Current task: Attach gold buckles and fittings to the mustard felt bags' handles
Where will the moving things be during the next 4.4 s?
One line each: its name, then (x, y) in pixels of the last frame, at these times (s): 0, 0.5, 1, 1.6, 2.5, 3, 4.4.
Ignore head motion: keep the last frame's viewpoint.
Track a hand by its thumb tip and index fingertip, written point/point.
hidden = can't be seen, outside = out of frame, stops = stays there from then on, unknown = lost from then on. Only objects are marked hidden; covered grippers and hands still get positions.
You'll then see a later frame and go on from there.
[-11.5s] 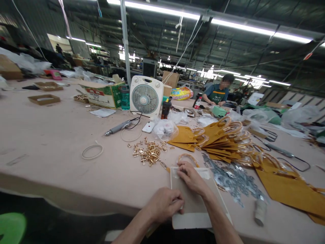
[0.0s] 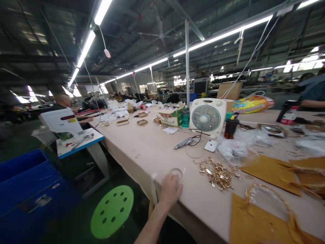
thin roll of tape: (176, 175) (187, 198) (184, 193) (183, 190) hidden hidden (176, 168)
left hand: (180, 186)/(180, 178) (183, 212)/(188, 205) (191, 204)/(198, 199) (197, 200)/(196, 202) (186, 179)/(189, 181) (182, 170)/(187, 166) (221, 185)/(221, 183)

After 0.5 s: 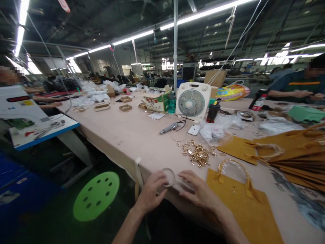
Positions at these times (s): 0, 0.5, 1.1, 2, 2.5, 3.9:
thin roll of tape: (168, 177) (165, 173) (164, 171) hidden hidden (159, 151)
left hand: (164, 189)/(168, 183) (171, 182)/(179, 177) (177, 178)/(177, 180) (168, 161)/(171, 162) (165, 152)/(170, 149) (199, 163)/(200, 161)
right hand: (182, 194)/(178, 177) (179, 181)/(177, 182) (181, 179)/(180, 180) (187, 173)/(187, 176) (206, 162)/(204, 162) (207, 165)/(204, 161)

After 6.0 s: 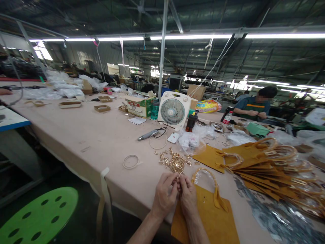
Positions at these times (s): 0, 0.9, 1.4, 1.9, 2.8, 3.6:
small gold clasp fitting: (178, 177) (173, 175) (173, 176) (173, 178) (174, 179) (205, 192)
left hand: (175, 183)/(178, 174) (172, 177)/(171, 168) (172, 179)/(175, 171) (172, 179)/(176, 174) (175, 180)/(178, 176) (188, 190)/(186, 175)
right hand: (181, 177)/(178, 180) (174, 181)/(173, 176) (177, 179)/(175, 176) (177, 180)/(176, 180) (181, 179)/(177, 179) (201, 194)/(200, 191)

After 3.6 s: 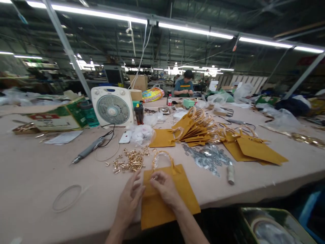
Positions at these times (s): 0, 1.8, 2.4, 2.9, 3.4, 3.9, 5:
mustard felt bag with handle: (168, 195) (168, 195) (162, 189) (159, 193) (158, 193) (158, 194) (163, 193)
small gold clasp fitting: (155, 177) (167, 172) (168, 168) (165, 170) (166, 170) hidden hidden
left hand: (142, 185)/(138, 172) (104, 222)/(99, 212) (153, 170)/(160, 171) (150, 176)/(159, 175) (150, 176)/(159, 173) (151, 176)/(159, 173) (153, 176)/(158, 173)
right hand: (150, 182)/(152, 178) (166, 174)/(164, 173) (168, 171)/(167, 168) (168, 172)/(167, 169) (167, 173)/(165, 170) (167, 174)/(163, 170) (170, 175)/(161, 170)

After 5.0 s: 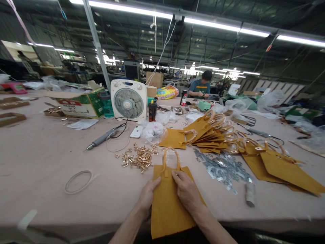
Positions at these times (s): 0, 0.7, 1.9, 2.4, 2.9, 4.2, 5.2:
mustard felt bag with handle: (172, 200) (165, 192) hidden hidden (175, 203) (168, 188) (167, 187)
left hand: (162, 178)/(167, 176) (158, 191)/(154, 168) unknown
right hand: (179, 180)/(170, 172) (175, 186)/(172, 175) unknown

